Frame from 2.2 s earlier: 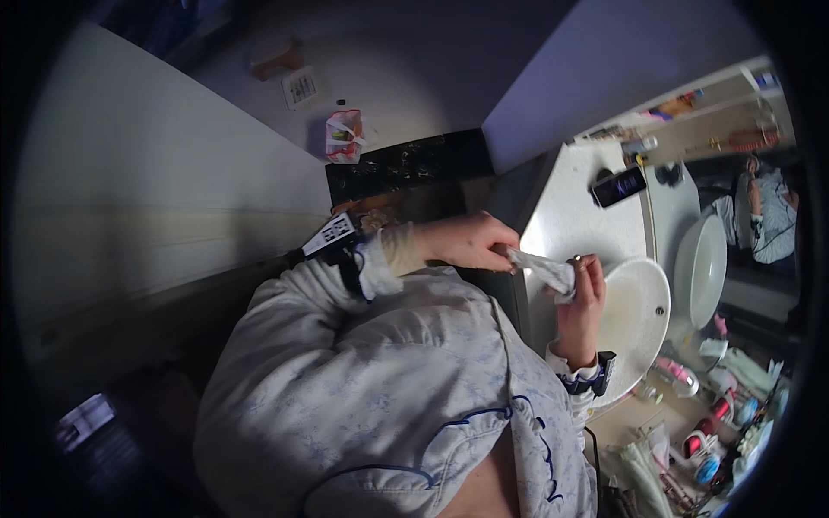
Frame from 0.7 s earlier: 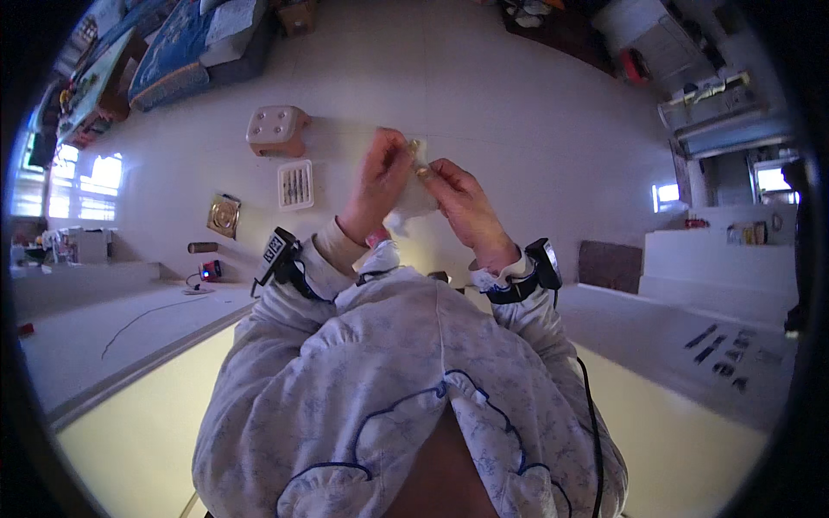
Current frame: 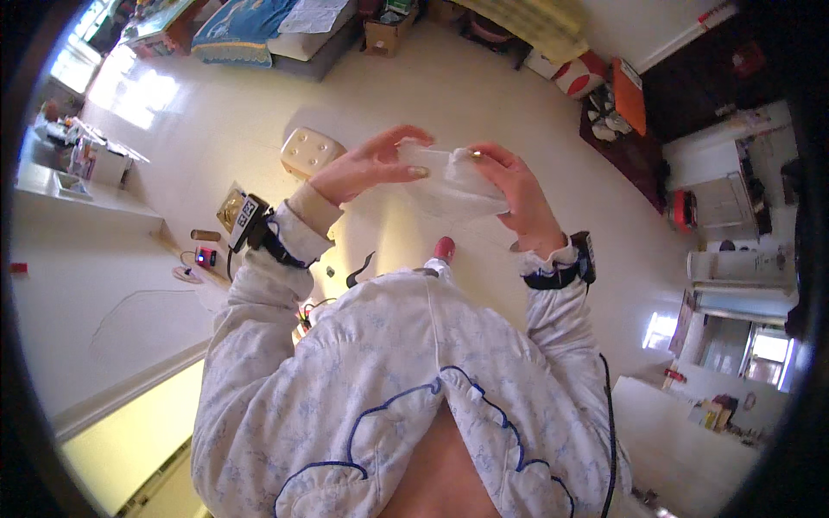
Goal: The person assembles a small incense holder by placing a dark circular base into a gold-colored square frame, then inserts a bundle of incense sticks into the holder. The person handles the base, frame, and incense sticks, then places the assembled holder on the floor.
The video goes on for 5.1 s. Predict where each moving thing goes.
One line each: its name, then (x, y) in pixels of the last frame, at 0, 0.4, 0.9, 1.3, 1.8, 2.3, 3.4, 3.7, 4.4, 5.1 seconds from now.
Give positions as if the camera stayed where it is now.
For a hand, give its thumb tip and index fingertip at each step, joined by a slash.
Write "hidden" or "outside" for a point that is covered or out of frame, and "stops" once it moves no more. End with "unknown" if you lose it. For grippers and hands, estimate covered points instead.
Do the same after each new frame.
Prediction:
white wet wipe: (451, 185) (573, 39) outside outside outside outside outside outside (273, 39) (153, 131)
left hand: (428, 156)/(436, 147) (556, 27)/(549, 24) outside outside outside outside outside outside (265, 61)/(265, 62) (163, 150)/(163, 160)
right hand: (481, 159)/(467, 156) (596, 41)/(587, 46) outside outside outside outside outside outside (263, 22)/(262, 35) (141, 113)/(142, 120)

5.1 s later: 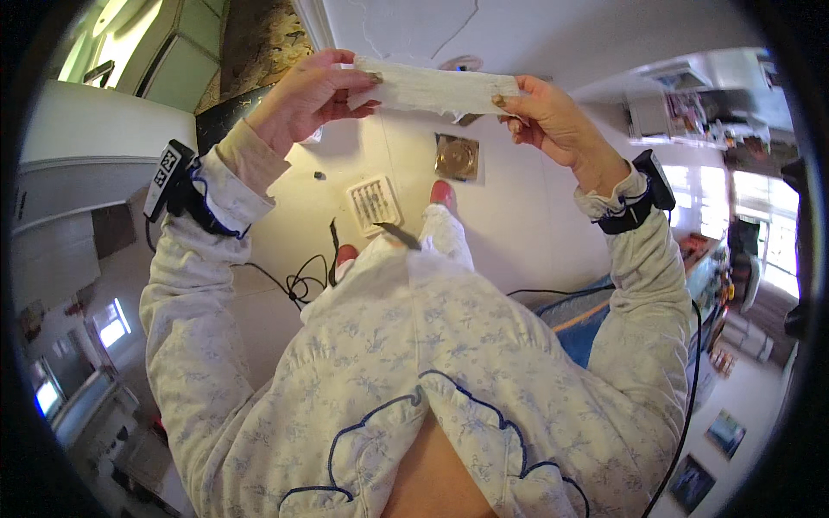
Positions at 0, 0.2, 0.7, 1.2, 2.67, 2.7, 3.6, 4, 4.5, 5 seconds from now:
white wet wipe: (434, 89) (457, 22) (406, 95) (390, 96) (390, 106) (390, 106) (389, 100) (386, 103) (398, 100) (399, 90)
left hand: (359, 79)/(362, 71) (417, 0)/outside (381, 90)/(374, 91) (370, 96)/(366, 95) (369, 93)/(367, 92) (369, 93)/(367, 92) (378, 109)/(373, 91) (379, 113)/(374, 111) (376, 107)/(376, 103) (399, 94)/(396, 86)
right hand: (502, 101)/(497, 95) (505, 14)/(503, 17) (428, 83)/(430, 84) (410, 88)/(409, 88) (400, 85)/(402, 84) (401, 85)/(403, 84) (399, 94)/(398, 84) (377, 90)/(374, 88) (401, 86)/(399, 83) (404, 84)/(402, 83)

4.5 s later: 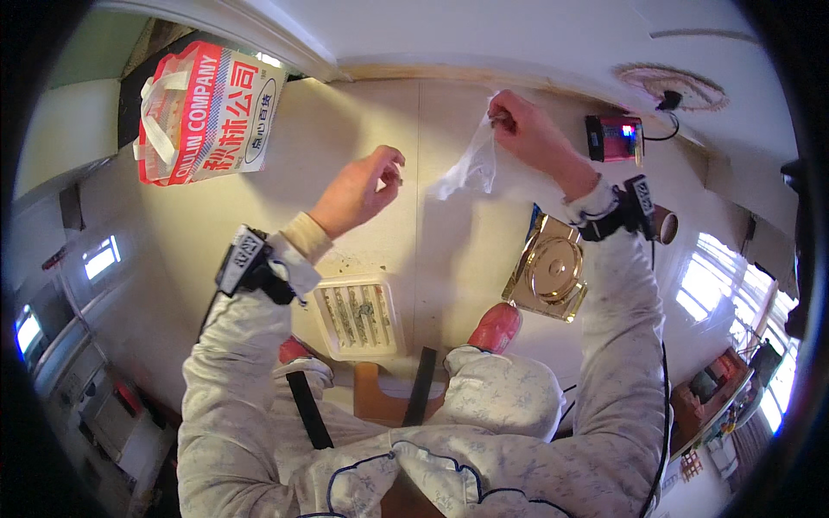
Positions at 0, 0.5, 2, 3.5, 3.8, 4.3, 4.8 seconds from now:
white wet wipe: (471, 162) (488, 154) (479, 110) (464, 159) stops
gold square frame: (551, 267) (551, 267) (551, 267) (551, 267) (551, 267) (555, 263) (511, 222)
left hand: (392, 184)/(395, 168) (483, 173)/(480, 136) (402, 129)/(413, 113) (437, 160)/(427, 113) (508, 276)/(499, 259) (551, 269)/(528, 260) (491, 234)/(466, 229)
right hand: (497, 127)/(492, 112) (525, 161)/(513, 151) (556, 143)/(547, 133) (527, 171)/(535, 138) (602, 289)/(607, 285) (589, 285)/(596, 288) (561, 243)/(576, 245)

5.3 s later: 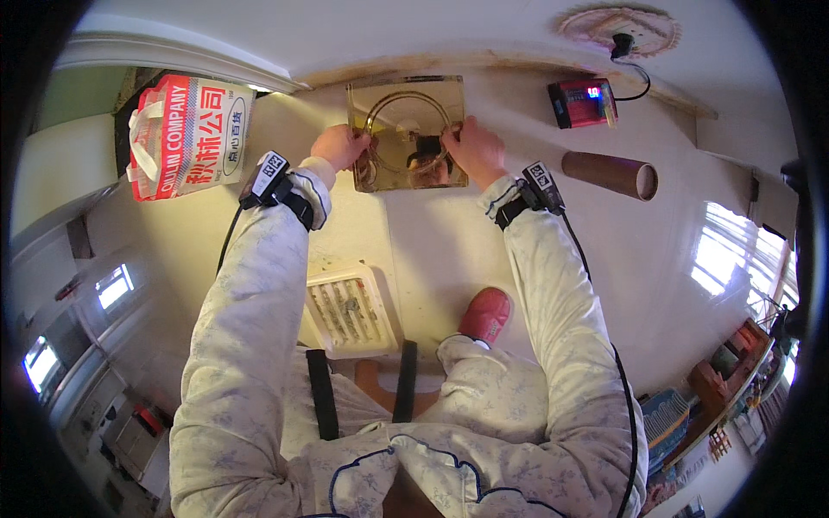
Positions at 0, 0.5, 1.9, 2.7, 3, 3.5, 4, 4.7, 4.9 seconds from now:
gold square frame: (408, 133) (402, 125) (411, 138) (411, 138) (411, 138) (402, 117) (440, 162) (548, 247) (547, 248)
left hand: (368, 137)/(353, 149) (365, 128)/(352, 140) (210, 476)/(208, 464) (232, 355)/(225, 333) (341, 189)/(324, 182) (364, 120)/(352, 134) (398, 164)/(374, 164) (529, 240)/(514, 237) (529, 237)/(513, 235)
right hand: (449, 134)/(468, 134) (440, 121)/(459, 119) (565, 375)/(559, 372) (538, 271)/(539, 271) (470, 160)/(486, 154) (434, 114)/(458, 114) (484, 174)/(504, 177) (568, 267)/(579, 272) (566, 265)/(577, 269)

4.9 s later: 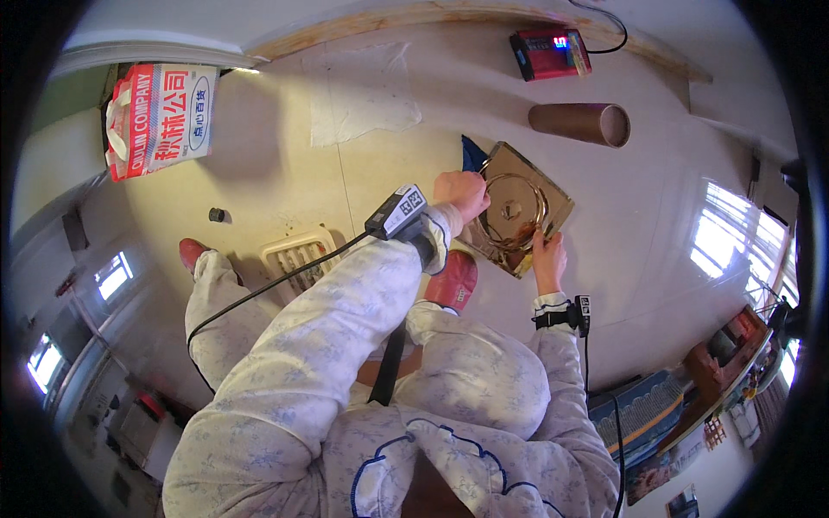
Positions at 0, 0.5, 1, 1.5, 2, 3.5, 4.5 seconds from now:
white wet wipe: (363, 95) (363, 95) (363, 95) (360, 98) (358, 96) (332, 111) (321, 114)
gold square frame: (513, 210) (487, 203) stops
left hand: (486, 195)/(469, 194) (286, 334)/(275, 295) (230, 344)/(224, 318) (241, 344)/(235, 318) (243, 343)/(239, 316) (245, 343)/(240, 314) (243, 352)/(235, 322)
right hand: (536, 230)/(552, 236) (502, 205)/(506, 194) (377, 159)/(365, 140) (380, 166)/(371, 140) (372, 154)/(384, 120) (315, 90)/(304, 70) (318, 85)/(299, 69)

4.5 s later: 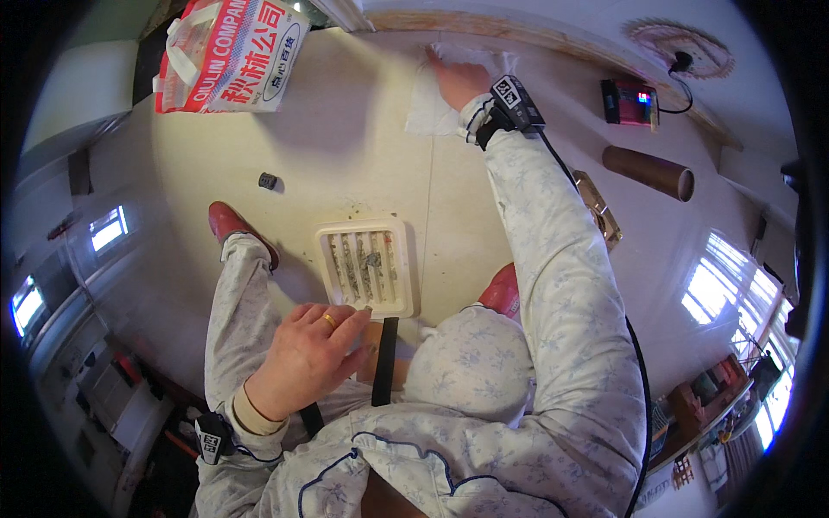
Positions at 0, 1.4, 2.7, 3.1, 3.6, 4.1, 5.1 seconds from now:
white wet wipe: (434, 101) (468, 94) (464, 91) (464, 92) (511, 104) (511, 104) hidden
gold square frame: (596, 211) (596, 211) (596, 211) (596, 211) (596, 211) (602, 240) (483, 85)
left hand: (361, 351)/(363, 315) (367, 353)/(369, 320) (371, 348)/(378, 309) (373, 346)/(379, 313) (577, 244)/(562, 224) (577, 235)/(557, 223) (444, 92)/(417, 102)
right hand: (445, 72)/(427, 49) (465, 149)/(436, 121) (508, 92)/(512, 60) (508, 98)/(509, 66) (622, 261)/(626, 264) (599, 261)/(608, 267) (518, 99)/(536, 102)

